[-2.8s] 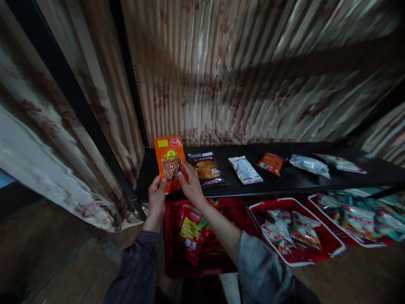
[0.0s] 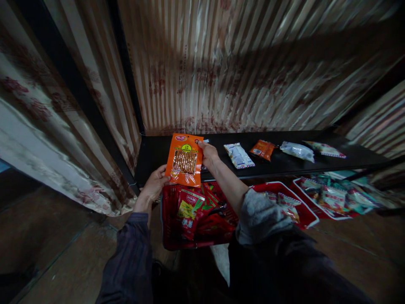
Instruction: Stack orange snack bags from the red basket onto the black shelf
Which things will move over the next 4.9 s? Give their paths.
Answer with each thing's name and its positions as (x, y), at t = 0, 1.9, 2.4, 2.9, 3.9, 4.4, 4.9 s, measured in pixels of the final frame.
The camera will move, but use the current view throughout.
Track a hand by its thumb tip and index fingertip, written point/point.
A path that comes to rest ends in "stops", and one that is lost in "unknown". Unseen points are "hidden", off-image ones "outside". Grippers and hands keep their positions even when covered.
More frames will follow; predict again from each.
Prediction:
orange snack bag: (185, 160) (162, 136) (159, 139) stops
right hand: (198, 142)/(198, 142) (170, 143)/(169, 136) unknown

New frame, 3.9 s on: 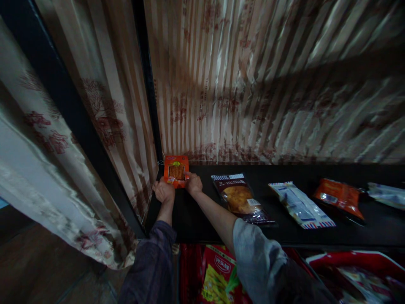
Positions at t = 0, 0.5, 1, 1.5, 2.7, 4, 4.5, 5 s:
red and green snack bag: (218, 277) (218, 277) (218, 277) (218, 277) (218, 277) (220, 289) (214, 284) (213, 273)
left hand: (166, 184)/(165, 179) (165, 185)/(165, 180) (165, 186)/(164, 181) (165, 186)/(164, 182) (198, 262)/(205, 244) outside outside/(210, 289) (219, 294)/(214, 284)
right hand: (186, 181)/(184, 173) (185, 182)/(184, 175) (186, 182)/(184, 176) (187, 181)/(183, 178) outside outside outside outside/(266, 293)

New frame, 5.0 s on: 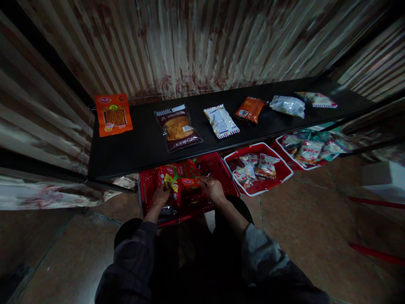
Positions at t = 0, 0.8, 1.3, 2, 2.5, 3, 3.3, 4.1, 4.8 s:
orange snack bag: (189, 184) (189, 185) (181, 190) (172, 197) (174, 197) (171, 197) (172, 200) (172, 209) (172, 189)
orange snack bag: hidden hidden hidden (187, 193) (189, 182) (189, 182) (189, 182) (184, 207) (174, 263)
red and green snack bag: (170, 182) (167, 186) (157, 200) stops
left hand: (170, 190)/(168, 187) (184, 207)/(181, 194) (174, 212)/(167, 191) (167, 204)/(167, 199) (166, 199)/(167, 194) (158, 190)/(161, 189) (156, 188)/(158, 186) (156, 191)/(158, 189) (161, 215)/(163, 199)

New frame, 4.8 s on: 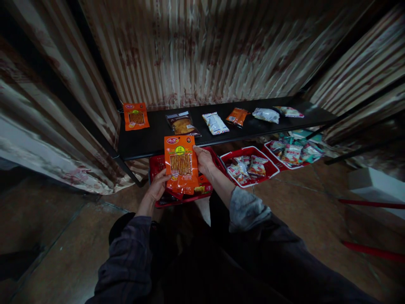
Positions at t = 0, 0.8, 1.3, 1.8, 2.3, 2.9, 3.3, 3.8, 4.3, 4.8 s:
orange snack bag: (180, 161) (173, 150) (174, 155) (176, 152) (163, 135) (171, 142) (168, 142) (160, 138) (159, 133) (159, 120)
orange snack bag: (185, 184) (184, 176) stops
left hand: (173, 176)/(174, 169) (170, 169)/(169, 162) (165, 168)/(164, 162) (160, 152)/(153, 146) (158, 138)/(160, 137) (159, 137)/(172, 140) (154, 138)/(166, 136) (148, 136)/(156, 134) (153, 139)/(152, 136) (153, 138)/(158, 131)
right hand: (192, 145)/(192, 149) (184, 161)/(183, 157) (187, 171)/(186, 165) (188, 167)/(186, 161) (167, 165)/(157, 152) (180, 117)/(178, 119) (177, 118)/(174, 123) (175, 148)/(172, 145) (172, 143)/(174, 132) (161, 136)/(162, 125)

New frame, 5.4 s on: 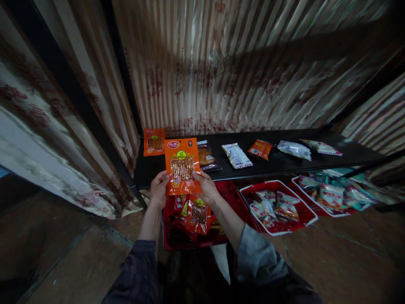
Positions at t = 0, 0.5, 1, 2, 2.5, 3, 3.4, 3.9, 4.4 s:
orange snack bag: (182, 166) (173, 165) (177, 164) (155, 144) stops
left hand: (172, 175)/(170, 172) (163, 172)/(162, 170) (173, 178)/(166, 166) (149, 153)/(144, 145) (149, 153)/(146, 146) (149, 153)/(146, 146) (148, 152)/(148, 146) (149, 152)/(149, 148) (149, 152)/(151, 148)
right hand: (192, 172)/(191, 171) (182, 177)/(181, 172) (184, 176)/(183, 170) (163, 153)/(161, 148) (165, 152)/(164, 148) (165, 152)/(164, 148) (165, 151)/(164, 149) (165, 151)/(165, 149) (165, 151)/(166, 146)

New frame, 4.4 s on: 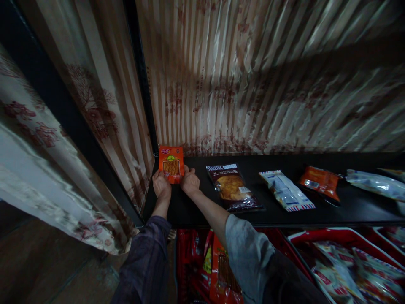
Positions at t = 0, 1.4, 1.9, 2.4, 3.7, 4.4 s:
orange snack bag: (225, 269) (224, 263) (219, 258) (231, 275) outside (254, 301)
left hand: (163, 176)/(165, 171) (216, 286)/(219, 278) (224, 289)/(220, 285) (241, 300)/(235, 296) outside outside
right hand: (182, 176)/(183, 169) (254, 291)/(245, 286) (242, 283)/(239, 282) (269, 297)/(260, 291) outside outside

